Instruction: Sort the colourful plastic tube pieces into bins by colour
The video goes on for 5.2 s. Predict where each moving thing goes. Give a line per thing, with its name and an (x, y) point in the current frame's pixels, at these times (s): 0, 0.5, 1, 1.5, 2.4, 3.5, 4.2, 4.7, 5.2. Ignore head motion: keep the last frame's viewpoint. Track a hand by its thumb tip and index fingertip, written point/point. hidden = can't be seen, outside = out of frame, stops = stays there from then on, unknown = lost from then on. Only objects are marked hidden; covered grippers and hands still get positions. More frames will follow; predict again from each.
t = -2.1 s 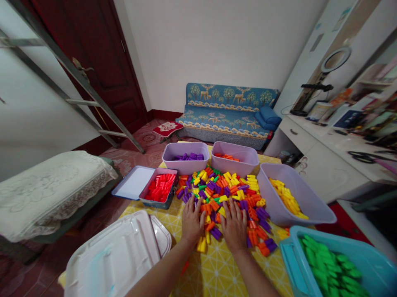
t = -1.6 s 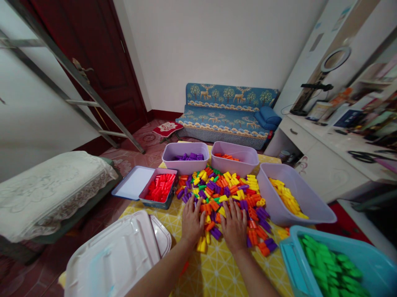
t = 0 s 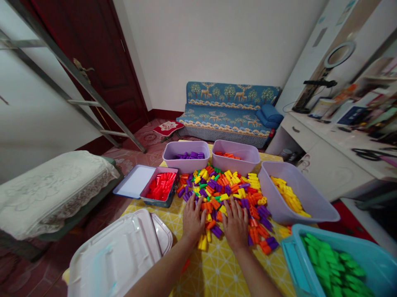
purple tube piece: hidden hidden hidden hidden (193, 200) (196, 164) (192, 154) hidden hidden
left hand: (203, 210)/(203, 197) (203, 210)/(202, 197) (204, 210)/(203, 197) (204, 210)/(203, 197) (205, 203)/(206, 203) (203, 164)/(201, 162) (199, 159)/(198, 155) (195, 189)/(195, 182) (198, 201)/(201, 191)

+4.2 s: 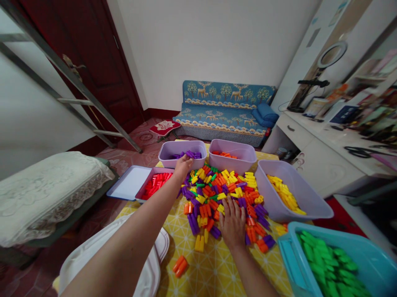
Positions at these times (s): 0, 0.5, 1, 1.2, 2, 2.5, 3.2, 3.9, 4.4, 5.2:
orange tube piece: hidden hidden hidden hidden hidden hidden (209, 209) (232, 165) hidden hidden
left hand: (195, 159)/(194, 155) (192, 189)/(192, 182) (195, 201)/(198, 191) (191, 232)/(195, 223) (194, 195)/(193, 185) (196, 201)/(195, 191) (200, 204)/(200, 192) (202, 207)/(207, 200) (201, 207)/(206, 199) (202, 207)/(205, 195)
right hand: (223, 212)/(224, 199) (223, 213)/(224, 199) (223, 213)/(224, 200) (223, 213)/(224, 200) (223, 213)/(224, 200) (223, 213)/(223, 200) (210, 212)/(210, 201) (233, 168)/(235, 166) (230, 192)/(231, 184) (245, 186)/(248, 176)

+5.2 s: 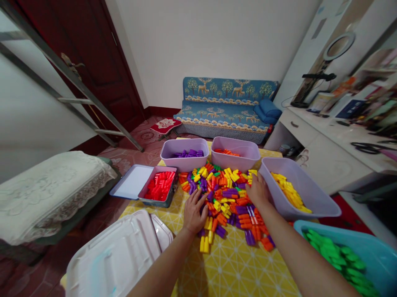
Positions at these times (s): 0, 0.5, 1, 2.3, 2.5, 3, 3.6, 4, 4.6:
yellow tube piece: hidden hidden hidden hidden hidden (226, 201) (254, 185) hidden hidden
right hand: (248, 184)/(251, 175) (245, 183)/(252, 171) (230, 183)/(234, 185) (238, 201)/(237, 193) (243, 200)/(245, 193) (228, 204)/(231, 189) (252, 190)/(252, 187) (278, 189)/(272, 187) (241, 213)/(236, 201)

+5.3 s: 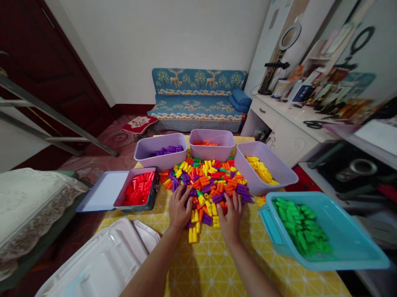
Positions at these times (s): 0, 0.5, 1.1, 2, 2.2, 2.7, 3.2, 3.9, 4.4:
green tube piece: hidden hidden (199, 196) (211, 199) (212, 201) (218, 203) (218, 200) (284, 196) hidden
right hand: (222, 205)/(225, 194) (203, 201)/(198, 186) (207, 186)/(208, 188) (212, 190)/(214, 187) (212, 190)/(215, 187) (216, 187)/(213, 190) (218, 189)/(217, 189) (291, 198)/(277, 191) (227, 194)/(225, 191)

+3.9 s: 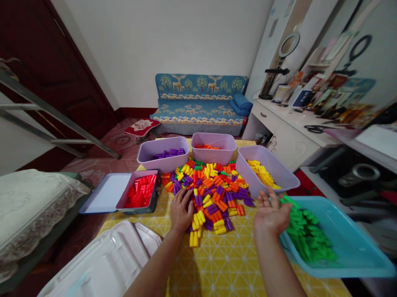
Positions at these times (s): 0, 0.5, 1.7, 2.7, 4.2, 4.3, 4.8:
right hand: (292, 202)/(278, 195) (228, 197)/(226, 194) (232, 190)/(232, 192) (220, 186)/(220, 181) (218, 196)/(217, 188) (217, 193)/(218, 183) (216, 192)/(211, 185)

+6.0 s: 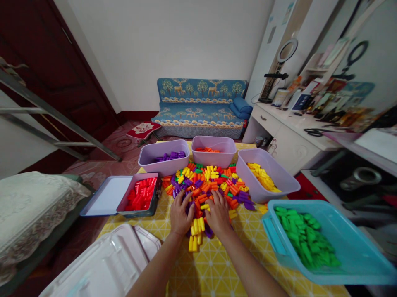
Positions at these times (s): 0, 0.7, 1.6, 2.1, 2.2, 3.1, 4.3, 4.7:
yellow tube piece: (205, 207) (277, 185) hidden hidden hidden hidden hidden hidden
yellow tube piece: (199, 225) (199, 225) (216, 204) hidden hidden hidden hidden hidden
right hand: (210, 210)/(205, 203) (254, 178)/(252, 177) (210, 203)/(217, 200) (254, 176)/(252, 174) (235, 185)/(233, 184) (213, 202)/(215, 195) (219, 206)/(214, 190) (219, 206)/(214, 191)

